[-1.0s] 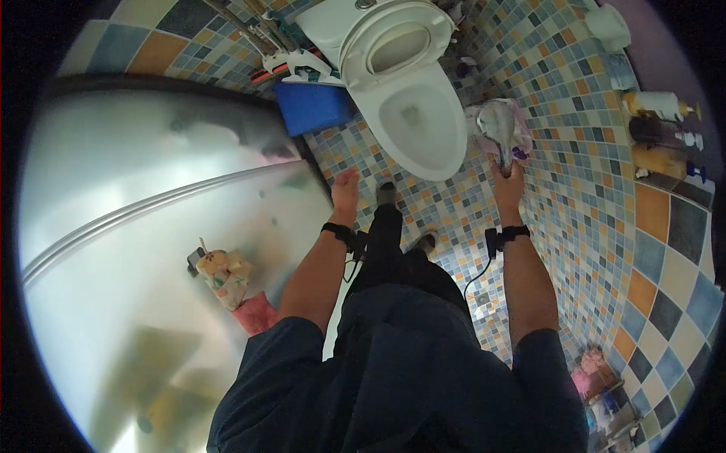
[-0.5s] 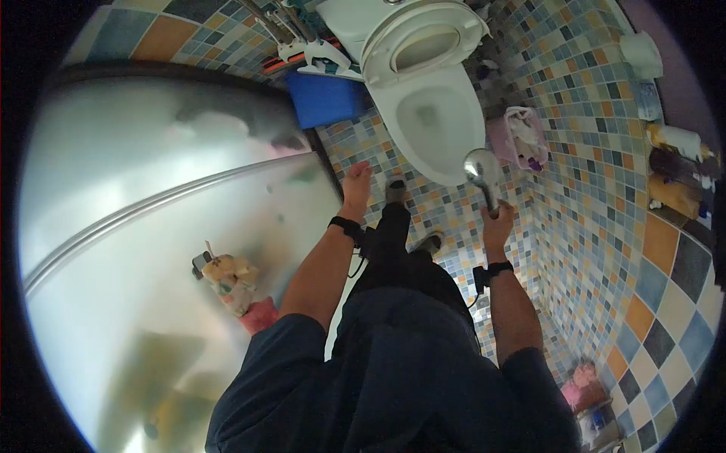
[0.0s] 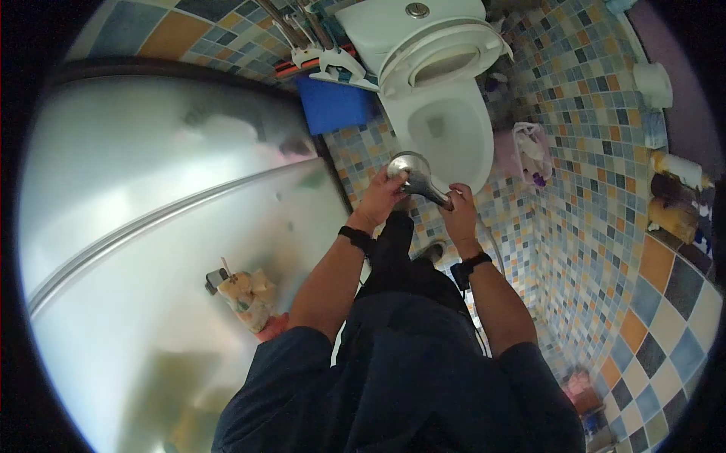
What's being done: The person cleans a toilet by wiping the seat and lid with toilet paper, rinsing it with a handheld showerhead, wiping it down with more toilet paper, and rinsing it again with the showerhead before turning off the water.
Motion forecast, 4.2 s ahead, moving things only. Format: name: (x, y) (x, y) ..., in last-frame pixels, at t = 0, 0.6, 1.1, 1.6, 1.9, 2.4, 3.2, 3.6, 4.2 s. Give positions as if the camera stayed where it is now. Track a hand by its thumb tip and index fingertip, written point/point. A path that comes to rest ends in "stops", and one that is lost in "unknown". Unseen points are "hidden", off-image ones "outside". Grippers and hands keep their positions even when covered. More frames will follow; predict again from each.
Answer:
chrome handheld showerhead: (413, 176) (441, 149) (465, 171) (474, 137) (501, 138) (517, 143) (507, 149) (439, 172) (508, 151)
white toilet seat: (442, 61) (442, 61) (442, 61) (442, 61) (442, 61) (450, 56) (461, 61) (459, 59) (456, 64)
left hand: (402, 171)/(406, 166) (449, 160)/(451, 154) (471, 188)/(473, 171) (481, 152)/(477, 140) (489, 159)/(490, 130) (420, 84)/(417, 51) (419, 100)/(421, 63) (403, 93)/(419, 60) (401, 92)/(422, 61)
right hand: (442, 207)/(448, 196) (455, 196)/(462, 177) (479, 142)/(468, 145) (469, 179)/(478, 161) (497, 175)/(508, 166) (514, 178)/(525, 171) (504, 179)/(517, 176) (458, 206)/(467, 195) (505, 185)/(515, 174)

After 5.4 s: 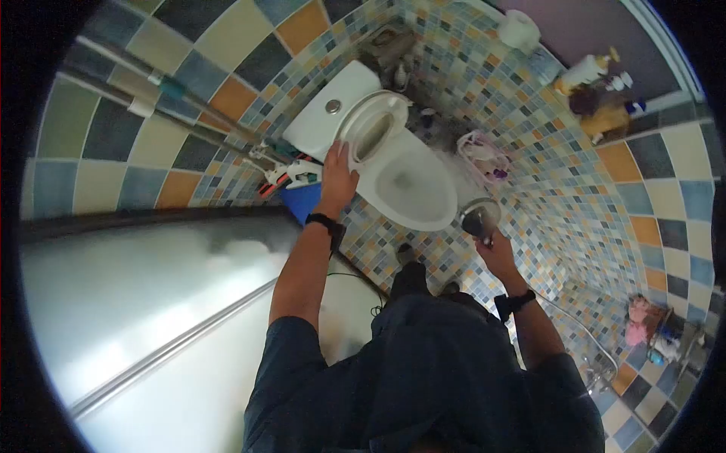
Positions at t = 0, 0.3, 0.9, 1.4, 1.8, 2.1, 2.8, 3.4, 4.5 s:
chrome handheld showerhead: (480, 220) (505, 258) (595, 334) (594, 355) (600, 356) (602, 366) (602, 380) (607, 361) (610, 364)
left hand: (355, 171)/(346, 143) (499, 216)/(502, 218) (609, 357)/(607, 351) (603, 377)/(601, 371) (607, 379)/(604, 374) (612, 387)/(608, 383) (595, 329)/(590, 327) (567, 306)/(562, 304) (524, 282)/(523, 279)
right hand: (476, 242)/(481, 232) (515, 283)/(518, 274) (590, 359)/(596, 353) (605, 365)/(605, 359) (582, 368)/(592, 363) (589, 384)/(598, 384) (599, 401)/(599, 403) (599, 390)/(605, 390) (495, 420)/(490, 421)

